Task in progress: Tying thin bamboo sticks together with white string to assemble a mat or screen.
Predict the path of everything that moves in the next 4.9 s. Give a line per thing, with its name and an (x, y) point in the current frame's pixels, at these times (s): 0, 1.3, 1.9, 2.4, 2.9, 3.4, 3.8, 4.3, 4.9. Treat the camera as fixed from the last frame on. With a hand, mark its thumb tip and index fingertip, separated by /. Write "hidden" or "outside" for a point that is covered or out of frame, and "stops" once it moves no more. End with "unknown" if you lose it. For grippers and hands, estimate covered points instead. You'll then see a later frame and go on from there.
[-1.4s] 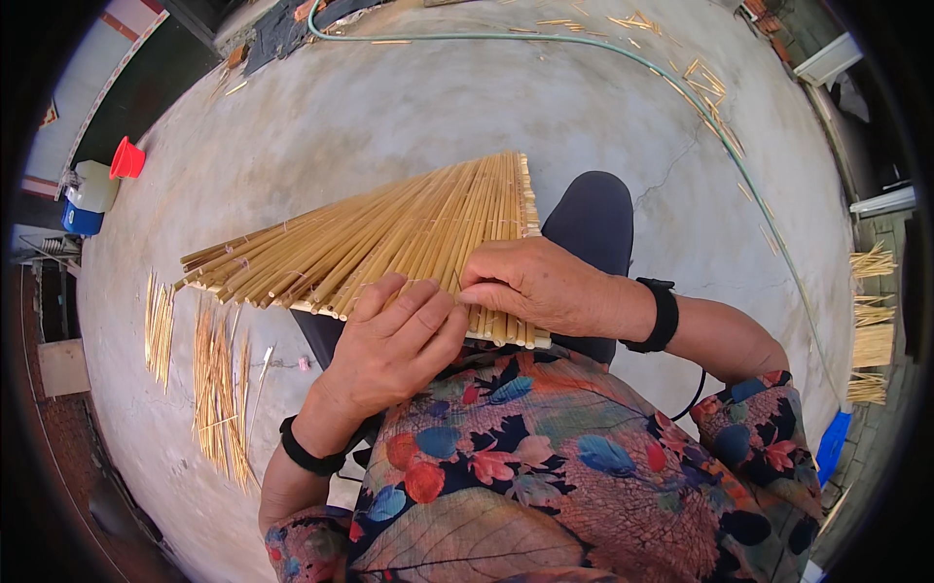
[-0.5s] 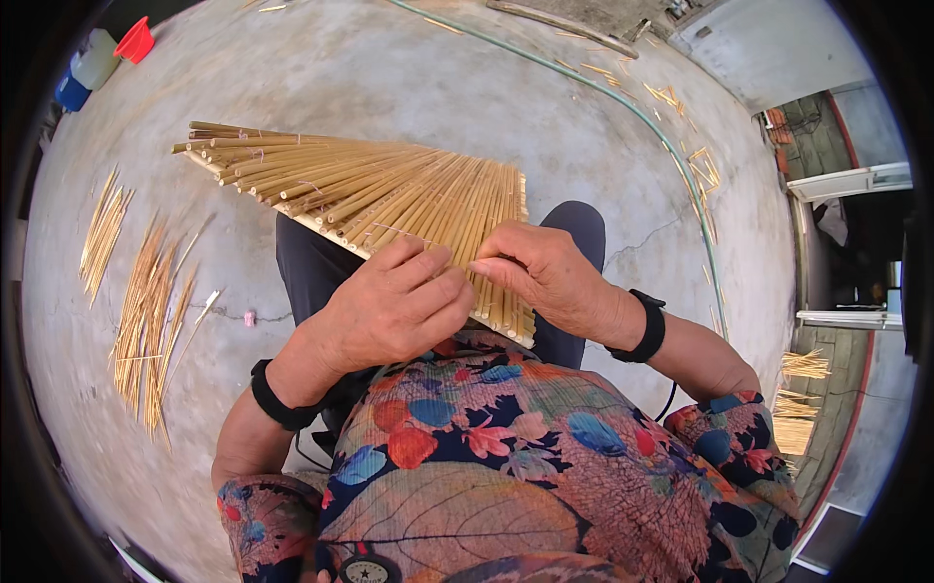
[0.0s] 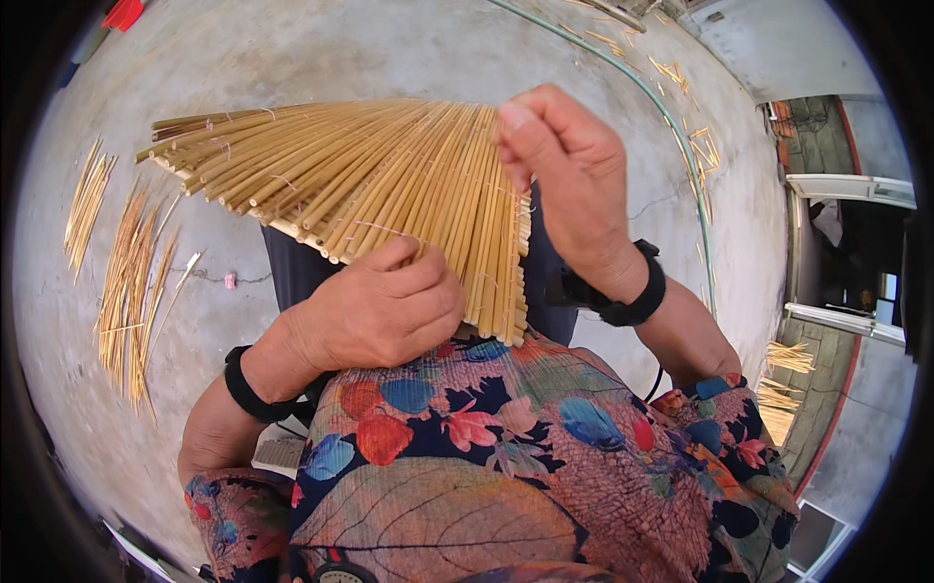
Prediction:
bamboo stick mat: (387, 182) (388, 175) (379, 177) (362, 170) (318, 154) (323, 123) (327, 112) (340, 83) (358, 69)
white string: (489, 189) (442, 268) (495, 168) (609, 141) (446, 195) (402, 226) (420, 211) (425, 180) (428, 186)
metal sewing needle: hidden hidden (584, 80) hidden hidden hidden hidden (510, 140) (517, 157)
left hand: (425, 299)/(445, 276) (420, 306)/(434, 282) (402, 301)/(423, 281) (396, 266)/(413, 250) (388, 241)/(401, 223) (385, 249)/(374, 218) (357, 233)/(358, 227) (323, 224)/(330, 219) (306, 203)/(312, 188)
right hand: (533, 108)/(530, 135) (450, 269)/(464, 262) (616, 74)/(583, 92) unknown

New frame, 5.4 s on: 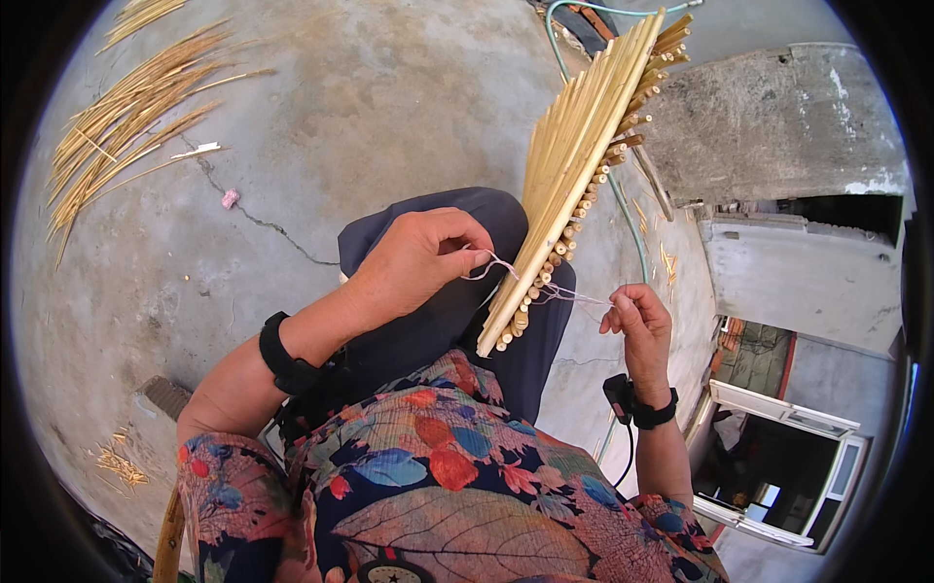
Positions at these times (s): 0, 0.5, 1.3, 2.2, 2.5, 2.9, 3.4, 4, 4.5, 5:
bamboo stick mat: (576, 168) (581, 170) (609, 184) (578, 192) (564, 193) (559, 185) (538, 217) (523, 200) (534, 188) (536, 180)
white string: (552, 290) (557, 293) (627, 290) (656, 359) (654, 379) (601, 346) (610, 334) (591, 320) stops
metal sewing needle: (598, 302) (606, 301) (770, 277) (784, 350) (778, 371) (711, 331) (539, 240) (496, 234) (497, 233) (489, 237)
left hand: (477, 256)/(485, 240) (457, 238)/(483, 214) (503, 279)/(524, 258) (501, 257)/(511, 210) (487, 257)/(490, 216) (487, 256)/(486, 215) (490, 347)/(475, 282) (441, 286)/(476, 287) (445, 300)/(478, 304) (432, 300)/(451, 305)
right hand: (620, 293)/(611, 297) (630, 290)/(621, 294) (763, 284)/(754, 273) (781, 367)/(770, 355) (771, 381)/(758, 376) (706, 333)/(697, 331) (554, 249)/(528, 261) (509, 241)/(487, 255) (509, 241)/(488, 257) (501, 249)/(479, 266)

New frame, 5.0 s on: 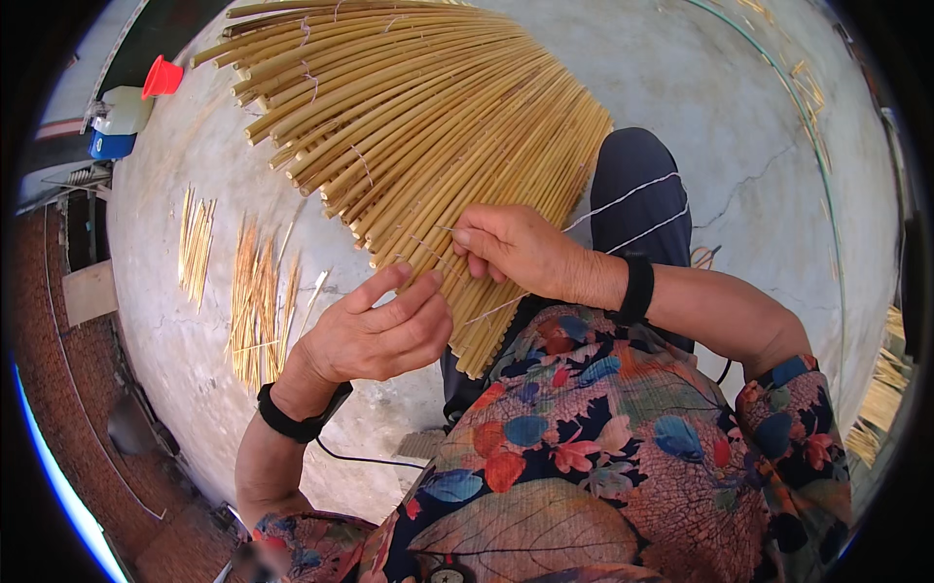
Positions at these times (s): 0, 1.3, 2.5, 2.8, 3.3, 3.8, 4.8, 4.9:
bamboo stick mat: (430, 146) (437, 146) (446, 147) (438, 138) (473, 137) (463, 141) stops
left hand: (426, 325)/(439, 321) (429, 294)/(423, 286) (420, 272)/(416, 256) (411, 260)/(405, 248) (386, 246)/(392, 237) (404, 257)/(398, 236) (405, 246)/(407, 237) (405, 247)/(406, 237)
right hand: (458, 232)/(467, 251) (444, 235)/(450, 251) (442, 238)/(449, 244) (438, 241)/(446, 247) (428, 240)/(437, 241) (431, 232)/(440, 239) (435, 236)/(448, 238) (435, 236)/(448, 237)

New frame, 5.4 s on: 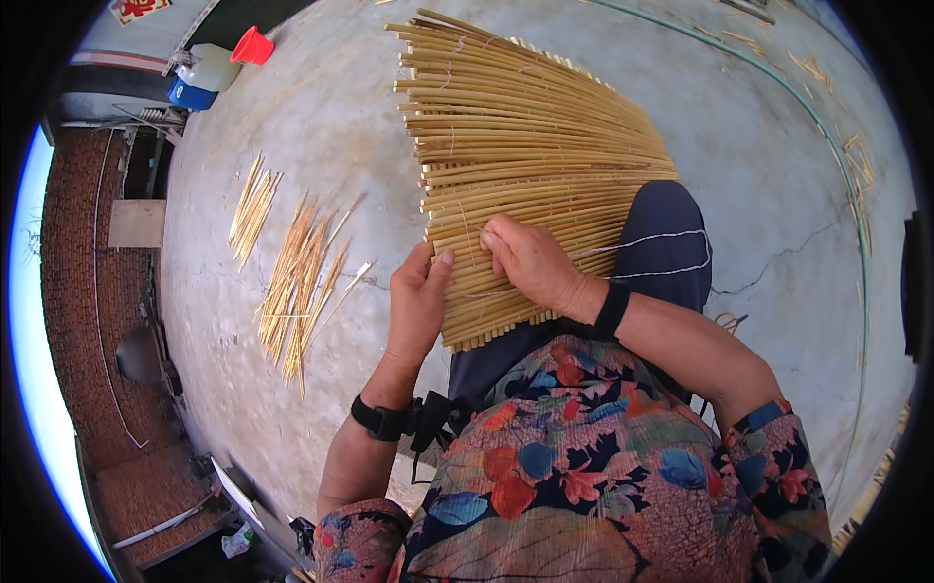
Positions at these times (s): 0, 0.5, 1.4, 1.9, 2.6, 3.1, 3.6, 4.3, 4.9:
white string: (677, 235) (678, 235) (679, 231) (684, 228) (681, 238) (687, 237) (696, 238) (686, 234) (674, 237)
metal sewing needle: hidden hidden hidden hidden hidden (485, 224) (561, 209) hidden hidden
left hand: (449, 250)/(455, 242) (445, 246)/(448, 240) (461, 275)/(460, 259) (468, 220)/(454, 226) (454, 221)/(450, 225) (455, 213)/(439, 211) (456, 212)/(440, 208) (456, 214)/(443, 211) (413, 228)/(432, 241)
right hand: (484, 234)/(491, 241) (484, 232)/(491, 237) (486, 227)/(496, 232) (485, 227)/(495, 230) (479, 233)/(488, 234) (490, 223)/(492, 235) (569, 205)/(567, 207) (509, 194)/(510, 210) (473, 213)/(480, 226)

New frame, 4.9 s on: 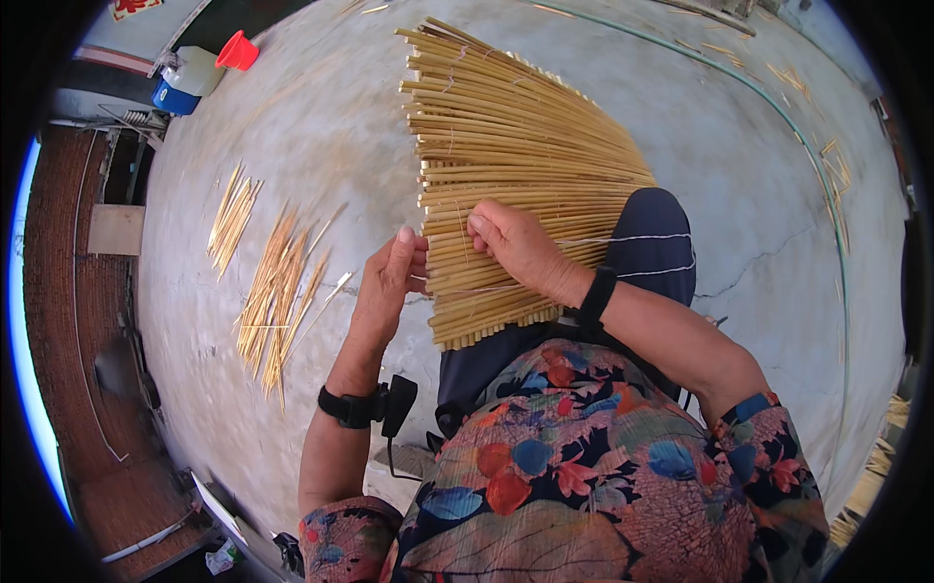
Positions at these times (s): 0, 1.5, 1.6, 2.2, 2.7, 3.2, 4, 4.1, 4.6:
bamboo stick mat: (518, 175) (519, 176) (518, 174) (515, 183) (516, 185) (512, 190) stops
white string: (660, 236) (659, 238) (661, 237) (660, 239) (651, 238) (644, 241) stops
metal sewing needle: hidden hidden hidden (491, 216) (471, 288) stops
left hand: (413, 229)/(428, 244) (450, 258)/(439, 254) (445, 236)/(433, 244) (446, 228)/(434, 249) (448, 229)/(432, 250) (451, 231)/(441, 243) (450, 231)/(448, 233) stops
right hand: (470, 216)/(475, 229) (475, 215)/(479, 224) (474, 215)/(479, 224) (500, 218)/(493, 227) (491, 288)/(492, 283) (488, 292)/(473, 282) stops

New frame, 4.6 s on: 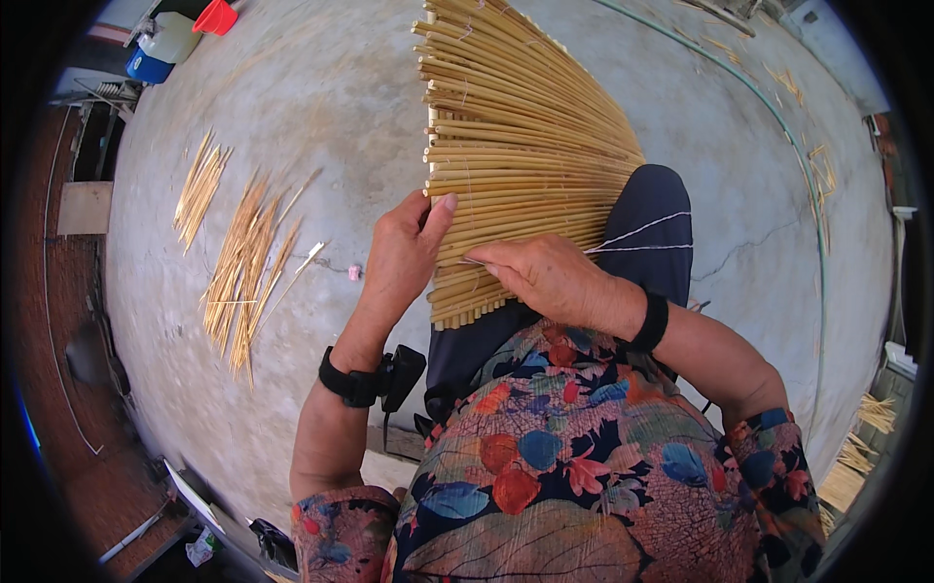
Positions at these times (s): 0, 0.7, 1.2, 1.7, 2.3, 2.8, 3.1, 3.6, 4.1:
bamboo stick mat: (522, 157) (516, 172) (578, 214) (543, 225) (536, 196) (540, 197) (544, 201) (572, 231) (602, 211)
white string: (657, 222) (639, 247) (671, 352) (671, 352) (489, 344) (506, 327) (510, 332) (653, 272) (680, 333)
left hand: (453, 193)/(446, 204) (470, 193)/(445, 222) (555, 166)/(527, 196) (528, 204)/(505, 225) (430, 248)/(458, 258) (435, 244)/(462, 228) (446, 254)/(477, 249) (499, 201)/(537, 173) (621, 170)/(645, 114)
right hand: (493, 266)/(473, 257) (507, 271)/(498, 257) (600, 367)/(689, 238) (546, 299)/(541, 208) (528, 296)/(490, 234) (540, 285)/(511, 216) (547, 276)/(521, 208) (721, 246)/(690, 190) (746, 258)/(709, 205)

